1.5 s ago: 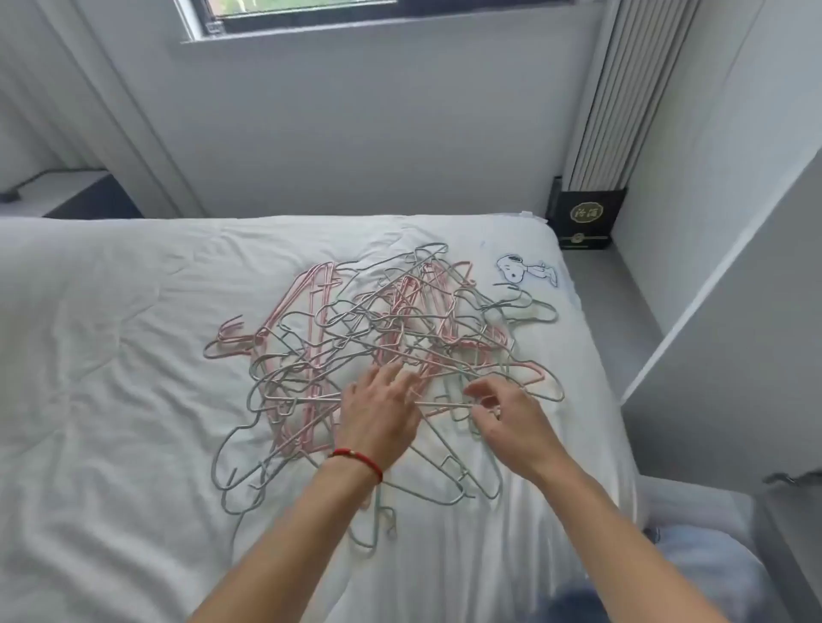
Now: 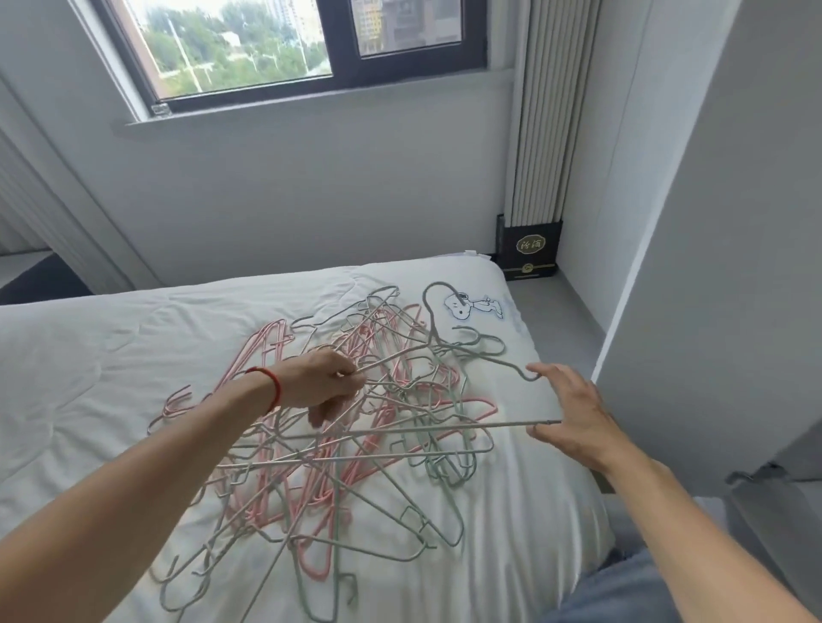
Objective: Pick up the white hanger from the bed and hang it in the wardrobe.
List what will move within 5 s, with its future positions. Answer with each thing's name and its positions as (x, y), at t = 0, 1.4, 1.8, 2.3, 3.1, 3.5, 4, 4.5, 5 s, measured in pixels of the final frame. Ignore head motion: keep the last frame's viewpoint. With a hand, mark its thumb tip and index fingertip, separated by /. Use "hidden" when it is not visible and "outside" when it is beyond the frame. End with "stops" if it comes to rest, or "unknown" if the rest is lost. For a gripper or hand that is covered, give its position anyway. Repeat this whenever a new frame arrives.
white hanger: (430, 385) outside outside outside outside stops
white hanger: (353, 437) (353, 437) (353, 437) (353, 437) (353, 437) (353, 437) (353, 437) (351, 447) (385, 417)
left hand: (363, 378)/(342, 398) outside outside outside outside (478, 456)/(486, 438) (372, 432)/(367, 430) (353, 418)/(348, 410) (351, 390)/(355, 398)
right hand: (532, 434)/(527, 372) outside outside outside outside (526, 433)/(516, 428) (435, 459)/(425, 440) (451, 450)/(453, 412) (471, 432)/(476, 399)

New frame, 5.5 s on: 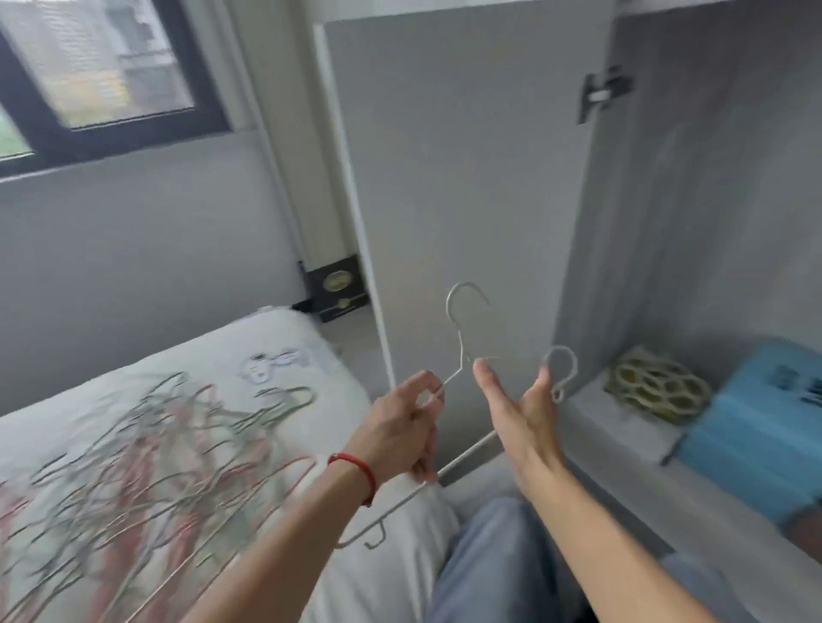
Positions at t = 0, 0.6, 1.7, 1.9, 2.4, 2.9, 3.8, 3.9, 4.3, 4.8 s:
white hanger: (456, 417) (721, 278) (723, 102) (729, 96) hidden hidden hidden hidden hidden hidden
white hanger: hidden hidden hidden hidden hidden (115, 596) outside outside (43, 617) (336, 474)
left hand: (435, 400)/(442, 410) (708, 288)/(694, 300) (740, 91)/(715, 109) (718, 118)/(713, 92) (469, 321)/(486, 313) (156, 605)/(134, 584) outside/(27, 606) outside/(3, 617) (74, 621)/(12, 605) (311, 489)/(294, 487)
right hand: (471, 360)/(545, 363) (728, 219)/(745, 259) (783, 153)/(768, 157) (758, 164)/(748, 164) (540, 314)/(537, 296) (242, 566)/(229, 548) (185, 585)/(183, 572) (177, 594)/(174, 580) (164, 597)/(159, 591) (369, 461)/(351, 464)

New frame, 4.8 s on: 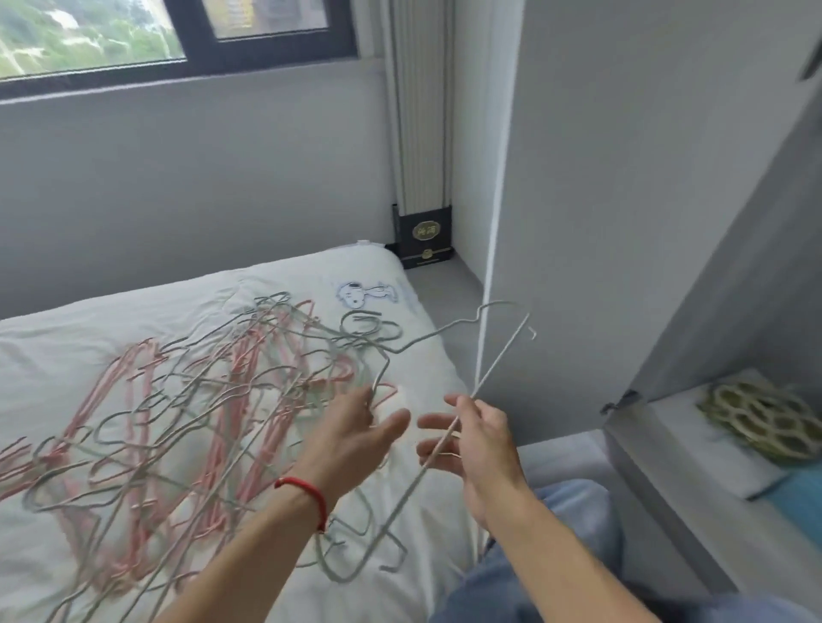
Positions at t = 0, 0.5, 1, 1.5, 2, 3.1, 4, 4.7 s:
white hanger: (430, 405) (740, 417) outside outside outside hidden hidden hidden
white hanger: hidden hidden hidden hidden hidden hidden (187, 406) (293, 342)
left hand: (408, 411)/(389, 405) (759, 418)/(744, 410) outside outside outside (382, 393)/(380, 379) (192, 372)/(171, 382) (296, 401)/(289, 408)
right hand: (462, 402)/(443, 400) (735, 413)/(695, 419) outside outside outside (428, 386)/(419, 385) (325, 444)/(313, 440) (340, 361)/(342, 360)

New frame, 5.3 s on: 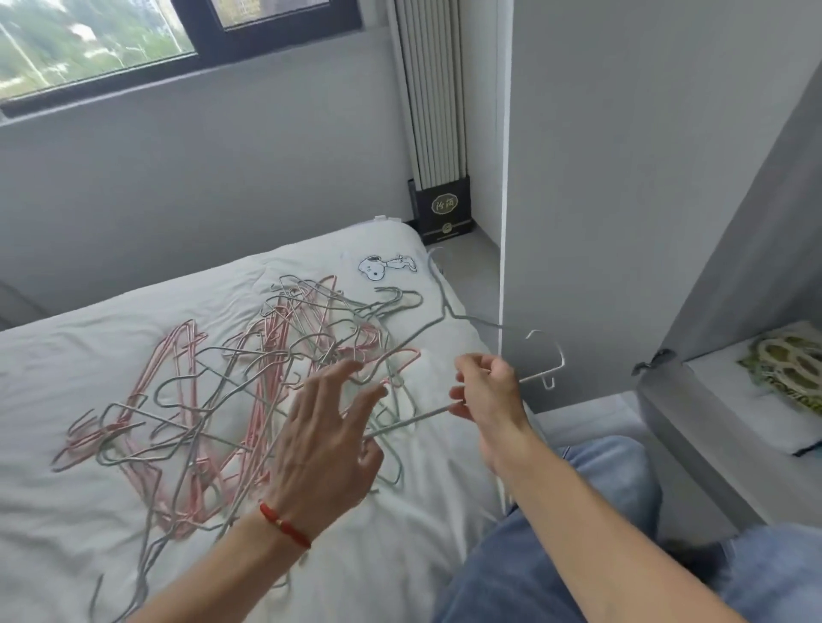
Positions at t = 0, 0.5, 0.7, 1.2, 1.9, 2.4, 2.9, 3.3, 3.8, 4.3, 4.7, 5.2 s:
white hanger: (443, 370) (767, 341) outside outside outside outside outside outside stops
white hanger: hidden hidden hidden hidden hidden hidden hidden hidden hidden (233, 433) (236, 417) (531, 316)
left hand: (359, 443)/(371, 391) (643, 380)/(698, 363) outside/(817, 313) outside outside outside outside outside (438, 349)/(453, 352) (280, 455)/(241, 435) (294, 425)/(227, 384) (522, 340)/(466, 280)
right hand: (458, 360)/(458, 362) (710, 303)/(694, 327) outside outside outside outside outside outside (434, 356)/(436, 368) (347, 430)/(345, 419) (337, 427)/(334, 418) (536, 378)/(514, 360)

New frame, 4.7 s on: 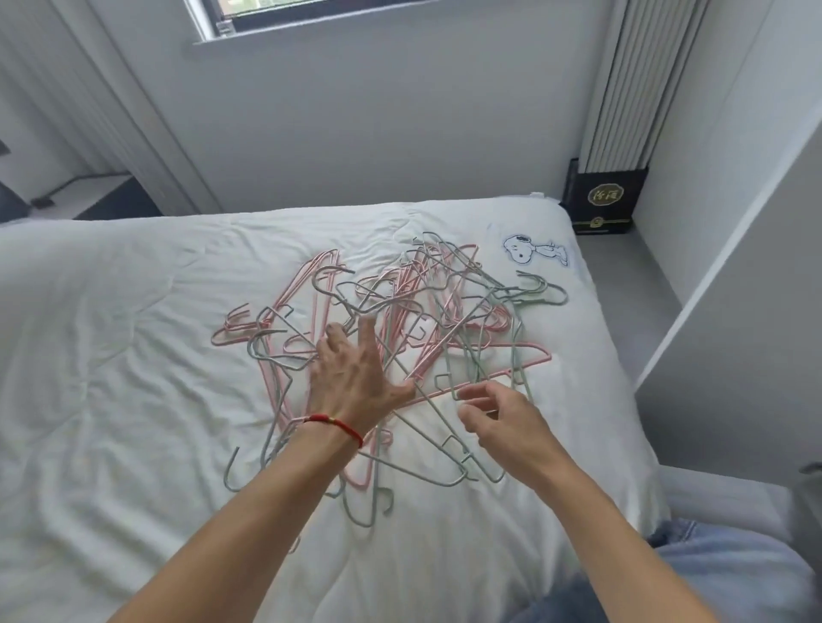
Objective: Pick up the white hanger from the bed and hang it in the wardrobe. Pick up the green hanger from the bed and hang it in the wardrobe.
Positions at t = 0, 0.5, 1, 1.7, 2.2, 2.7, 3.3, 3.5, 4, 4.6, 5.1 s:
white hanger: (375, 364) (728, 385) outside hidden hidden hidden hidden hidden hidden hidden hidden
white hanger: hidden hidden hidden hidden hidden hidden hidden hidden (319, 379) (429, 340) (625, 371)
left hand: (416, 386)/(368, 326) (729, 401)/(672, 304) outside unknown
right hand: (461, 408)/(457, 396) (722, 450)/(697, 417) outside unknown

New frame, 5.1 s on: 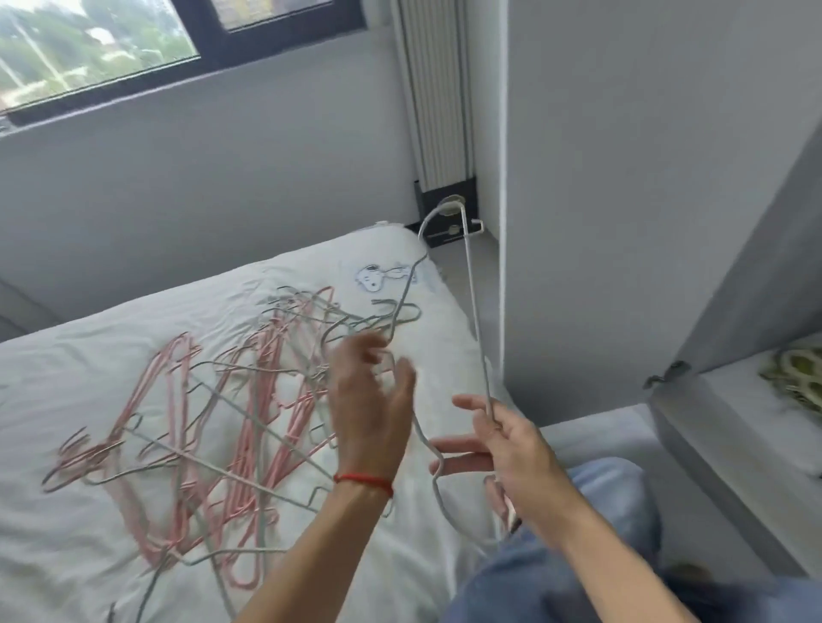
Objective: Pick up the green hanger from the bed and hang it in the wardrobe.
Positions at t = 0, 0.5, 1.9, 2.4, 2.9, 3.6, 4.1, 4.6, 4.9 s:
white hanger: (443, 372) (603, 436) outside outside hidden hidden hidden hidden hidden
green hanger: (259, 430) (259, 430) (259, 430) (259, 430) (259, 430) (259, 430) (279, 422) (301, 385) (363, 367)
left hand: (404, 356)/(388, 341) (586, 410)/(591, 417) outside outside (712, 286)/(744, 263) (266, 488)/(252, 463) (281, 502)/(266, 464) (302, 483)/(289, 454) (362, 392)/(367, 405)
right hand: (475, 407)/(454, 402) (645, 447)/(634, 465) outside outside (729, 353)/(708, 355) (322, 498)/(316, 471) (344, 488)/(357, 438) (359, 462)/(377, 384) (415, 457)/(419, 384)

